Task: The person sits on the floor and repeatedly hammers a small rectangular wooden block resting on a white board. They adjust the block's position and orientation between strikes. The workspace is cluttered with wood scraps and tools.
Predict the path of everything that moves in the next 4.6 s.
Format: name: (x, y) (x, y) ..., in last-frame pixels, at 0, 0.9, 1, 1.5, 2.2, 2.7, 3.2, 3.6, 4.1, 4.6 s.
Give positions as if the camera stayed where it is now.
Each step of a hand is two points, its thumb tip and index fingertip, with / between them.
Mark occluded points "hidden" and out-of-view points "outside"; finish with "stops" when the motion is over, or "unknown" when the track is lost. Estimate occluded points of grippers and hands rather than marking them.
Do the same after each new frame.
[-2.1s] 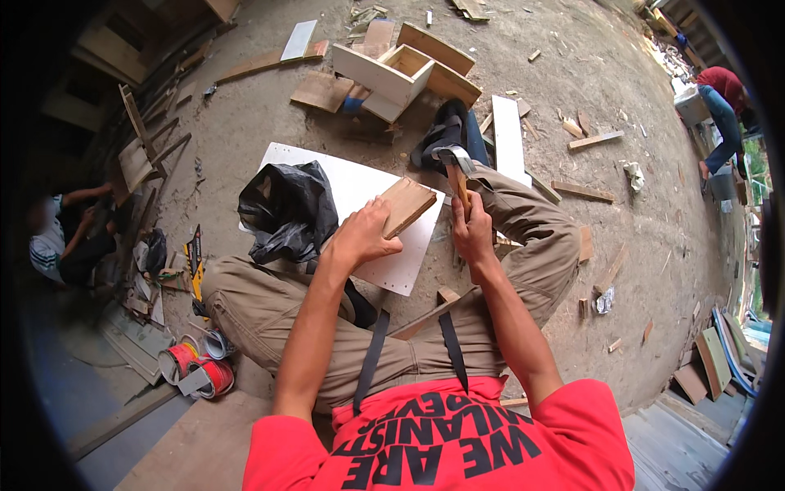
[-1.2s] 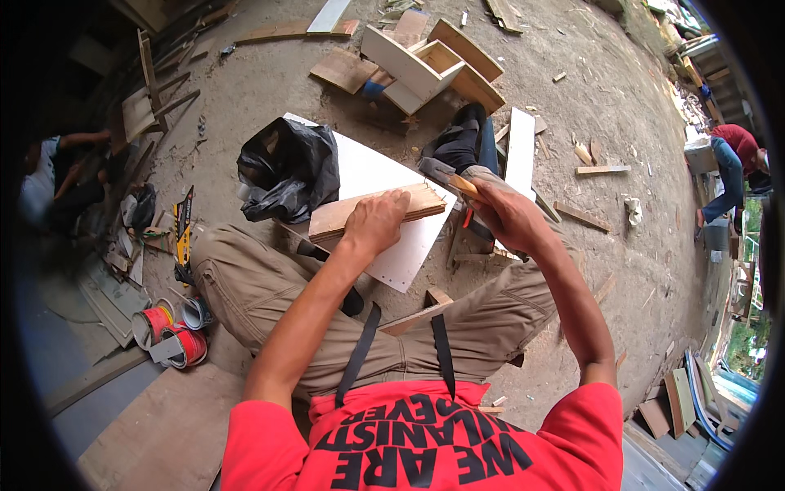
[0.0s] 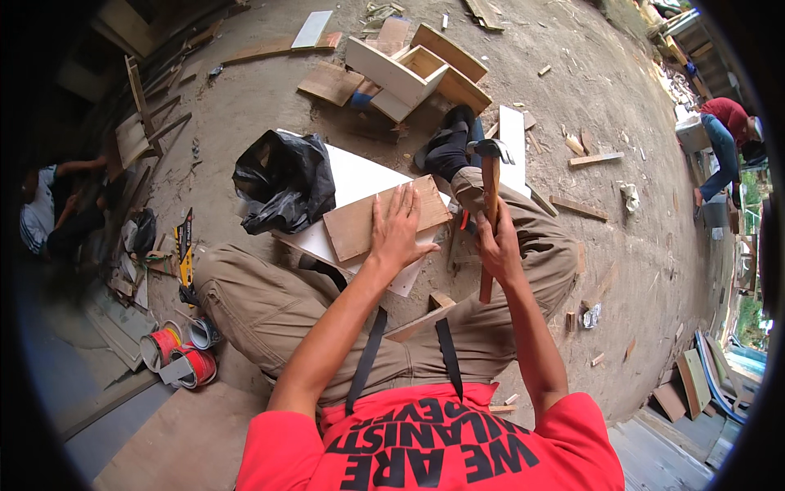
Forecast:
claw hammer with wooden handle: (491, 203) (458, 206) (473, 199) (477, 194) (497, 217) (448, 274) (465, 242) (448, 244) (441, 252) (459, 241)
small rectangular brown wooden block: (386, 220) (389, 215) (390, 214) (388, 216) (385, 208) (363, 227) (375, 200) (382, 195) (388, 194) (394, 188)
left hand: (434, 244)/(417, 191) (438, 219)/(399, 173) (437, 220)/(399, 174) (436, 219)/(398, 172) (427, 218)/(404, 172) (360, 238)/(383, 212) (375, 232)/(379, 215) (380, 215)/(373, 203) (380, 215)/(372, 204) (377, 216)/(360, 217)
right hand: (482, 217)/(486, 196) (457, 227)/(461, 221) (466, 220)/(470, 216) (464, 221)/(465, 217) (498, 221)/(484, 226) (475, 277)/(454, 295) (493, 259)/(469, 272) (464, 260)/(447, 273) (451, 275)/(434, 280) (463, 261)/(450, 265)

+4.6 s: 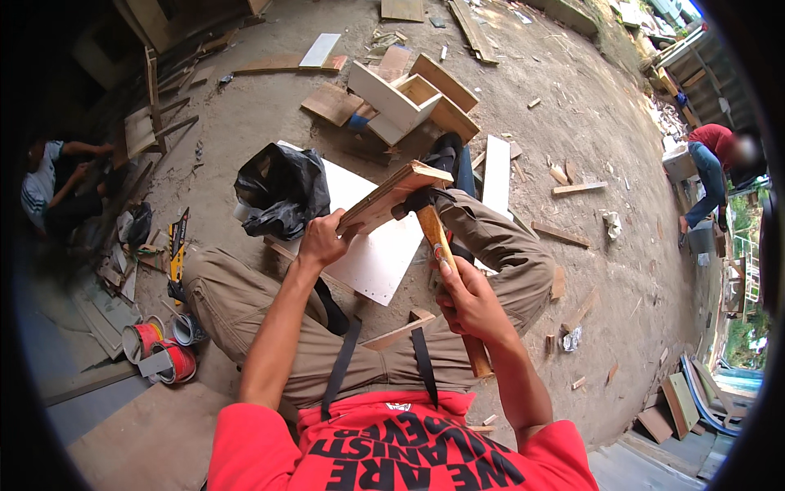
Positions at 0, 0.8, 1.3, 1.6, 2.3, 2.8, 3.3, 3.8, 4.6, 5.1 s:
claw hammer with wooden handle: (440, 248) (406, 256) (383, 247) (395, 240) (448, 237) (460, 236) (449, 235) (461, 230) (464, 226) (461, 233)
small rectangular brown wooden block: (385, 203) (374, 213) (374, 213) (374, 213) (382, 214) (370, 212) stops
left hand: (368, 225)/(351, 227) (376, 213)/(372, 217) (362, 214)/(361, 229) (309, 192)/(306, 197) (393, 210)/(356, 174) (399, 226)/(385, 197) (408, 222)/(377, 177) (414, 221)/(380, 179) stops
right hand: (442, 265)/(431, 270) (410, 285)/(416, 265) (388, 275)/(396, 254) (395, 264)/(402, 247) (432, 249)/(436, 246) (450, 243)/(447, 237) (449, 243)/(441, 242) (464, 228)/(456, 233) (476, 221)/(465, 230) (461, 238)/(458, 239)

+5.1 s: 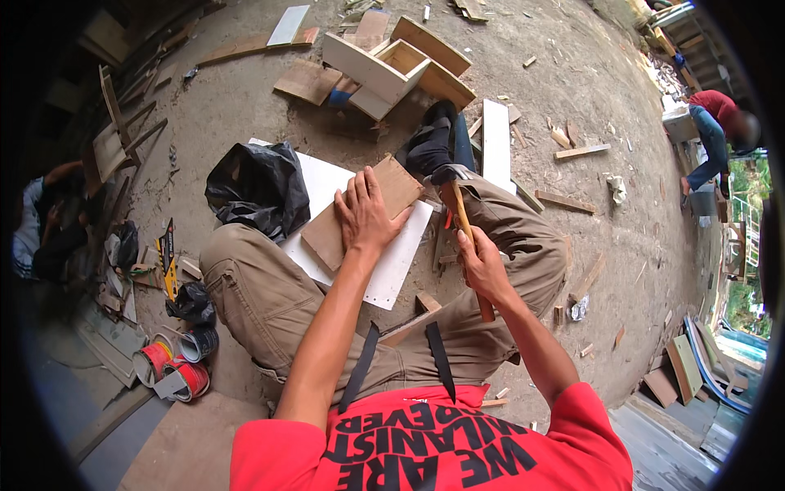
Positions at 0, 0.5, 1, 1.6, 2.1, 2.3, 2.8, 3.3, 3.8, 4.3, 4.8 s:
claw hammer with wooden handle: (462, 222) (453, 221) (455, 223) (444, 213) (446, 279) (435, 303) (447, 302) (452, 287) (420, 256) (429, 241) (402, 237)
small rectangular brown wooden block: (362, 212) (361, 213) (361, 214) (364, 212) (350, 215) (353, 243) (353, 242) (364, 227) (368, 214) (356, 229) (340, 231)
left hand: (411, 208)/(365, 165) (413, 211)/(364, 167) (412, 210)/(364, 169) (408, 207)/(366, 166) (369, 220)/(376, 173) (362, 256)/(386, 209) (362, 265)/(384, 219) (361, 241)/(372, 215) (339, 202)/(381, 198) (316, 205)/(320, 211) (320, 209)/(362, 192)
right hand: (464, 229)/(459, 227) (453, 239)/(453, 233) (445, 245)/(448, 238) (442, 236)/(448, 225) (455, 298)/(443, 283) (449, 322)/(432, 303) (463, 323)/(445, 298) (474, 309)/(452, 287) (432, 288)/(419, 258) (429, 282)/(423, 242) (418, 260)/(428, 238)

